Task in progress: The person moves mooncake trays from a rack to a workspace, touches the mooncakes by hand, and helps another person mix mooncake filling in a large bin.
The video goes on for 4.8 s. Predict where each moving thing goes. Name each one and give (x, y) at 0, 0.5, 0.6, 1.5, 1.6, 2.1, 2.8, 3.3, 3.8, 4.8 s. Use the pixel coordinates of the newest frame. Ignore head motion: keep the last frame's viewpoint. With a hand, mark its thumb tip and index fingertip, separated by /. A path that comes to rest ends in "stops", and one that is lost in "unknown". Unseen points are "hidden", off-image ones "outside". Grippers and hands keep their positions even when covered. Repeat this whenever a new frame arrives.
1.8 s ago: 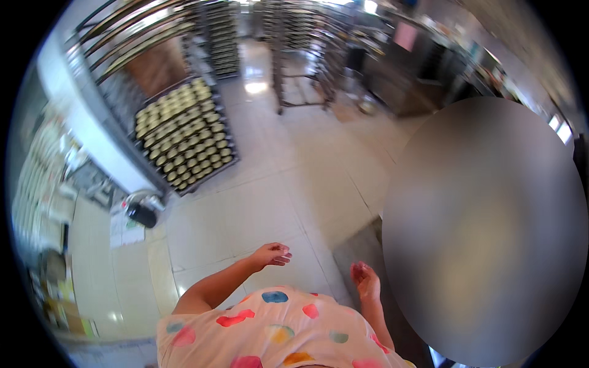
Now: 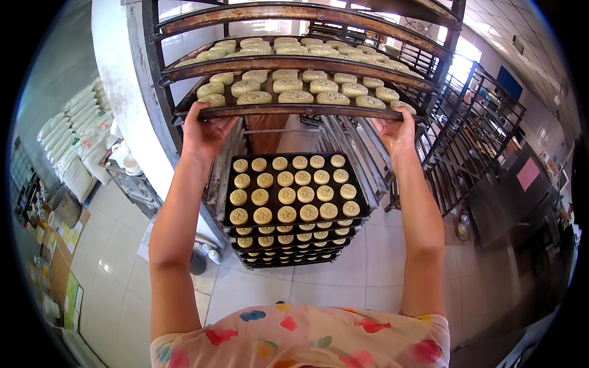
dark baking tray of mooncakes: (296, 92) (540, 263) (524, 297) hidden hidden hidden hidden hidden hidden hidden
left hand: (207, 101)/(219, 99) (130, 184)/(165, 164) (146, 209)/(180, 190) outside outside outside unknown
right hand: (395, 106)/(387, 103) (456, 221)/(448, 201) (449, 260)/(446, 237) unknown

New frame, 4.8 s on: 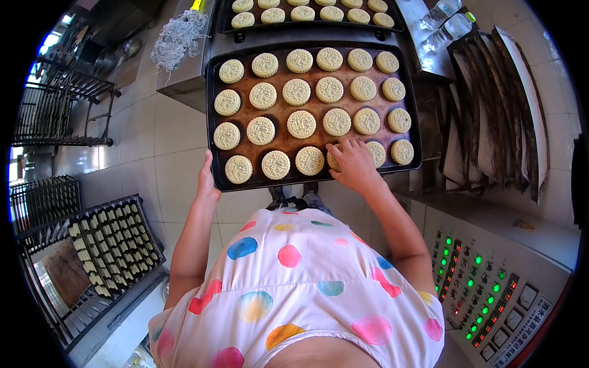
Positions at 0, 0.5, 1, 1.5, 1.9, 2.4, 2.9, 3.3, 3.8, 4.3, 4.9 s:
dark baking tray of mooncakes: (316, 108) (313, 107) (313, 105) (314, 109) (319, 96) (318, 83) (313, 78) (310, 79) (312, 81) (317, 83) (319, 77)
left hand: (208, 152)/(222, 149) (207, 153)/(222, 149) (207, 151)/(224, 147) (205, 153)/(221, 151) (211, 133)/(227, 134) (211, 125)/(225, 126) (208, 117)/(222, 119) (205, 117)/(221, 120) (207, 119)/(224, 122) (210, 123)/(226, 124) (212, 113)/(226, 118)
right hand: (335, 170)/(332, 145) (335, 169)/(333, 147) (380, 158)/(391, 138) (423, 144)/(415, 146) (425, 128)/(417, 133) (420, 116)/(414, 122) (417, 111)/(412, 118) (411, 109)/(409, 118) (418, 111)/(411, 119) stops

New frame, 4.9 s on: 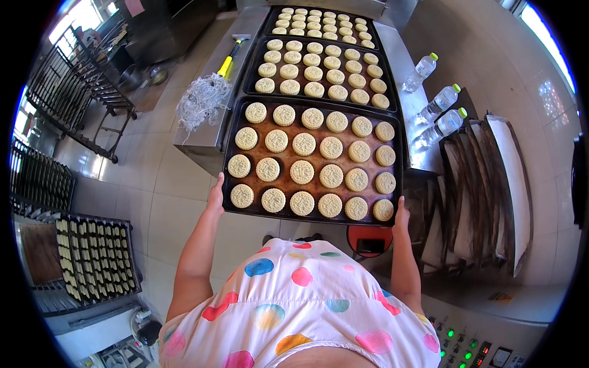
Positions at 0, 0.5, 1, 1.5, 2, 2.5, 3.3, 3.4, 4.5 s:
dark baking tray of mooncakes: (318, 160) (313, 151) (314, 148) (314, 147) (313, 148) (315, 143) (315, 140) (315, 139) (317, 135)
left hand: (221, 173)/(231, 180) (217, 166)/(223, 175) (219, 162)/(224, 171) (220, 161)/(224, 171) (220, 162)/(223, 171) (221, 156)/(223, 162) (222, 154)/(225, 162) (221, 154)/(225, 163) (224, 148)/(225, 161)
right hand: (402, 196)/(395, 201) (397, 184)/(392, 191) (397, 182)/(392, 189) (398, 181)/(393, 189) (397, 182)/(393, 188) (397, 177)/(393, 183) (398, 175)/(393, 180) stops

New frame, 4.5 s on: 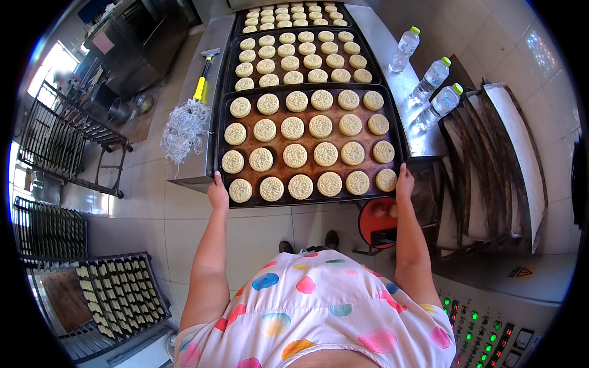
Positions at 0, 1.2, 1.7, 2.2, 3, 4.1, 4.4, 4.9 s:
left hand: (217, 171)/(222, 183) (217, 170)/(221, 184) (218, 166)/(222, 184) (218, 168)/(222, 185) (228, 180)/(235, 195) (233, 179)/(239, 195) (226, 178)/(232, 194) (223, 177)/(228, 193)
right hand: (404, 163)/(402, 167) (404, 163)/(401, 167) (403, 158)/(401, 164) (404, 158)/(402, 164) (415, 168)/(414, 173) (420, 171)/(420, 175) (410, 168)/(411, 174) (406, 166)/(405, 172)

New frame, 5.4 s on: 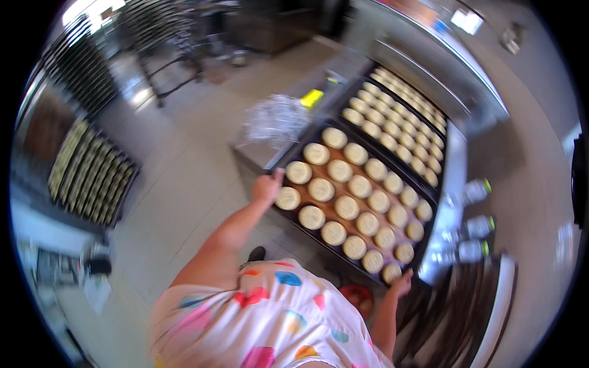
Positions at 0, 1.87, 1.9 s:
dark baking tray of mooncakes: (354, 197) (373, 192) (373, 191)
left hand: (283, 169)/(275, 187) (288, 184)/(287, 182) (289, 183)/(288, 181)

